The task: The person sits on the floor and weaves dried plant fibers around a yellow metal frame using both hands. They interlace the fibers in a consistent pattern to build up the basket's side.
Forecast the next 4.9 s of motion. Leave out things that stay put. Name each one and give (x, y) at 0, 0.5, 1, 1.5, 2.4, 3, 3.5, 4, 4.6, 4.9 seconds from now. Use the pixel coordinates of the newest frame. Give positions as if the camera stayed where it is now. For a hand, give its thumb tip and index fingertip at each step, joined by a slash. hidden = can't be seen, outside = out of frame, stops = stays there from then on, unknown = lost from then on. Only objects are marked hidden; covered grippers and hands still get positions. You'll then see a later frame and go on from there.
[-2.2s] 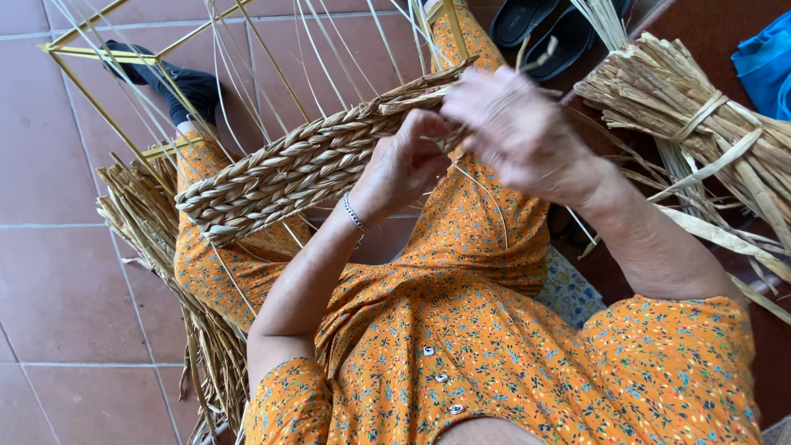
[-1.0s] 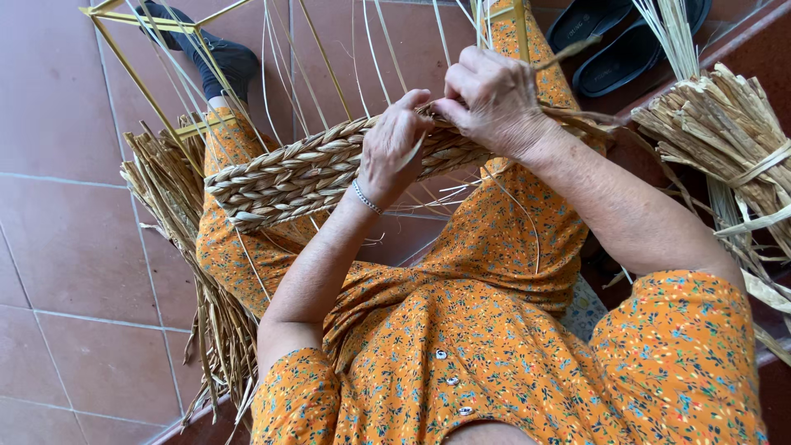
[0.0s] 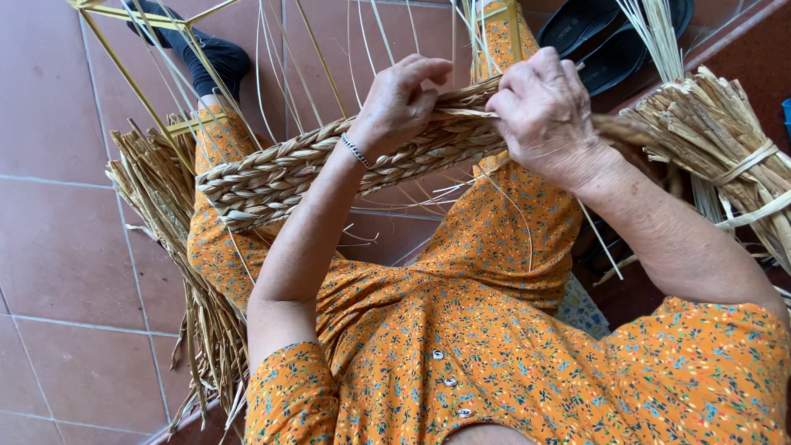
dried plant fiber weaving strand: (591, 124) (510, 87) (490, 57) (620, 43) (586, 34) (606, 27) (631, 22) (618, 27) (563, 123) (582, 121)
left hand: (429, 85)/(447, 65) (431, 114)/(452, 64) (466, 100)/(453, 82) (443, 108)/(441, 101) (436, 75)/(408, 17) (450, 80)/(465, 69) (435, 99)/(467, 67) (444, 102)/(471, 67) (486, 97)/(472, 90) (462, 106)/(462, 92)
right hand: (496, 111)/(502, 110) (513, 93)/(519, 81) (510, 40)/(522, 38) (467, 92)/(484, 63) (653, 77)/(673, 45) (500, 110)/(497, 104) (511, 89)/(505, 70) (486, 97)/(481, 79) (492, 85)/(496, 75) (482, 82)/(500, 65)

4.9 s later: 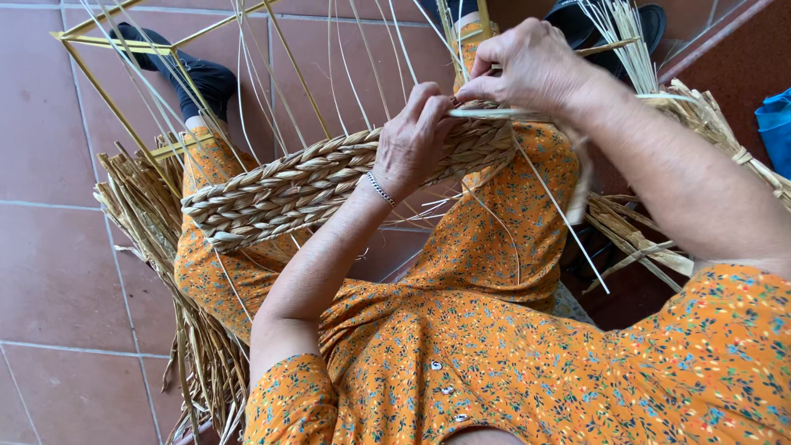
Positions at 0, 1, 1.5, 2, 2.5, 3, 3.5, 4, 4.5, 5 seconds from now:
yellow metal basket frame with woven side: (321, 164) (308, 163) (306, 157) (315, 158) stops
dried plant fiber weaving strand: (562, 130) (556, 79) (515, 104) (564, 105) (589, 79) (585, 74) (598, 88) (612, 89) (607, 57) (602, 15)
left hand: (446, 118)/(445, 105) (411, 84)/(408, 66) (367, 48)/(382, 62) (415, 104)/(413, 97) (430, 135)/(428, 126) (427, 107)/(425, 98) (428, 94)/(407, 44) (445, 87)/(449, 79) (445, 118)/(457, 87) (453, 89)/(452, 77)
right hand: (464, 94)/(481, 78) (625, 77)/(626, 74) (579, 177)/(583, 180) (589, 162)/(602, 162) (449, 106)/(478, 98) (448, 110)/(468, 100) (484, 120)/(490, 111) (503, 120)/(516, 108) (509, 64)/(514, 70) (492, 76)/(495, 56)

